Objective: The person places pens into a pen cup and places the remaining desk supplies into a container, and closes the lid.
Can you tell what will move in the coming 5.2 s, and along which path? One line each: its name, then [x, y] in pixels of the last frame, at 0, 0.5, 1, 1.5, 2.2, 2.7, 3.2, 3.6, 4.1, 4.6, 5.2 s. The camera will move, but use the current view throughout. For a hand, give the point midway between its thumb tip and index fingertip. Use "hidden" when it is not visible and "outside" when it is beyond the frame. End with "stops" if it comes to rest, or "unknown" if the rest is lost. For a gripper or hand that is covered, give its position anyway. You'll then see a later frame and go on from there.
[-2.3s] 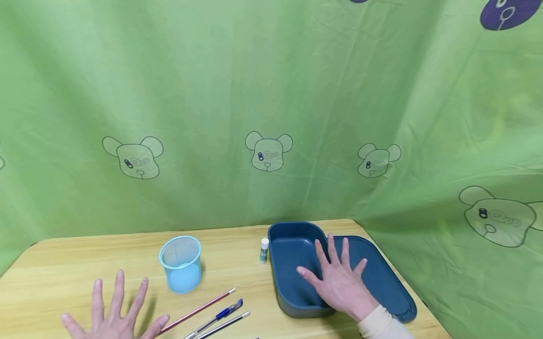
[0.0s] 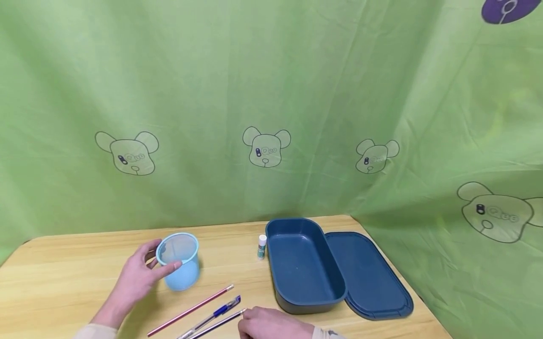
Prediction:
clear pen with blue cap and grip: outside outside [234, 336] [239, 317] [227, 267] [214, 242] [204, 229] [196, 232] [191, 242] [185, 253] [184, 253]
right hand: outside [260, 337] [256, 320] [257, 294] [252, 241] [244, 219] [237, 210] [226, 212] [217, 223] [215, 229] [234, 239]

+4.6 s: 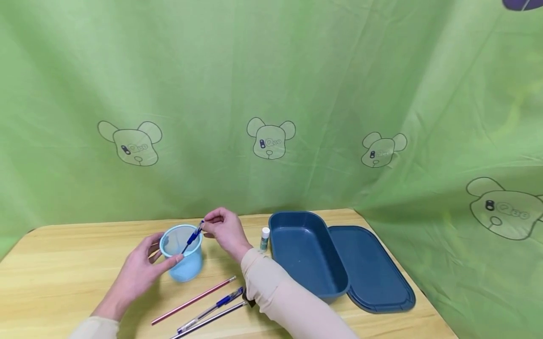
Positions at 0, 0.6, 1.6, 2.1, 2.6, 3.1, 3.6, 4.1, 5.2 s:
dark blue striped pencil: [212, 319] [212, 319] [212, 319] [212, 319] [205, 323] [208, 326] [215, 321] [224, 305] [233, 262]
right hand: [218, 222] [237, 231] [251, 299] [256, 302] [261, 308] [263, 312] [260, 304] [264, 270] [274, 233]

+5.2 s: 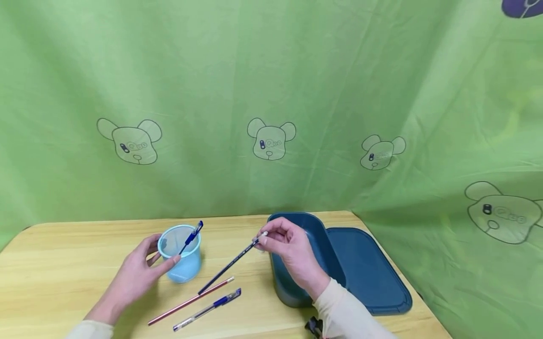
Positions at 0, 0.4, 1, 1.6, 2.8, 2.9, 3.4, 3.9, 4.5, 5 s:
dark blue striped pencil: [232, 263] [228, 250] [222, 235] [214, 227] [195, 244] [195, 244] [196, 238] stops
right hand: [274, 233] [270, 220] [262, 207] [256, 201] [224, 221] [226, 221] [238, 227] [238, 253] [241, 279] [245, 293]

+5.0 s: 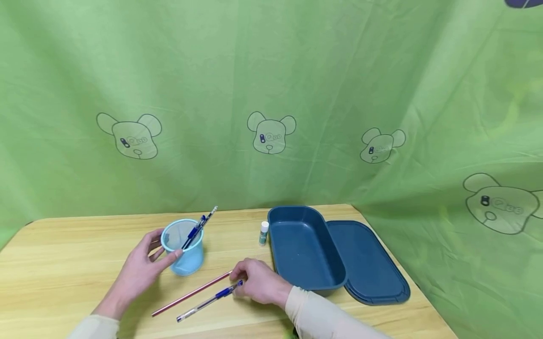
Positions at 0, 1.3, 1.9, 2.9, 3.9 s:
clear pen with blue cap and grip: [210, 300] [213, 303] [213, 300] [218, 276] [229, 227]
right hand: [246, 286] [253, 298] [251, 293] [243, 256] [256, 211]

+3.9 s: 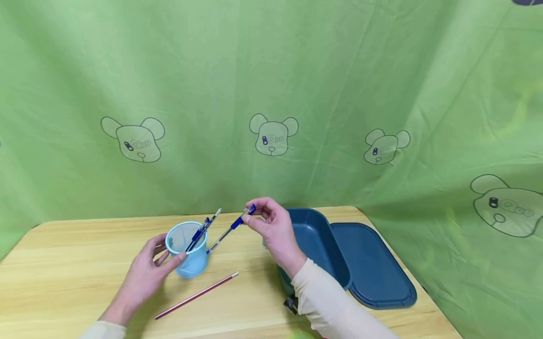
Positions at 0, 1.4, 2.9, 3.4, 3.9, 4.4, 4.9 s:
clear pen with blue cap and grip: [231, 229] [204, 238] [196, 241] stops
right hand: [258, 213] [228, 222] [235, 254] [240, 272] [244, 281] [249, 285] [240, 273]

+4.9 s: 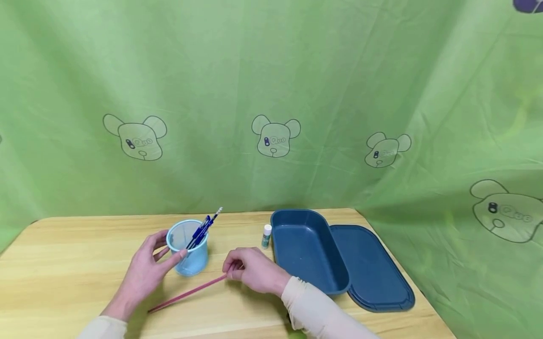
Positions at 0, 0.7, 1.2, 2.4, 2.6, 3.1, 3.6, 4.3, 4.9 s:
red striped pencil: [195, 290] [210, 275] [218, 270] [231, 222] [231, 219] [217, 230] [202, 242] stops
left hand: [193, 240] [193, 240] [193, 240] [193, 239] [194, 240] [195, 240] [195, 240] [195, 240] [181, 236]
right hand: [240, 273] [245, 250] [251, 240] [274, 198] [274, 197] [253, 208] [234, 219] [229, 227] [262, 224]

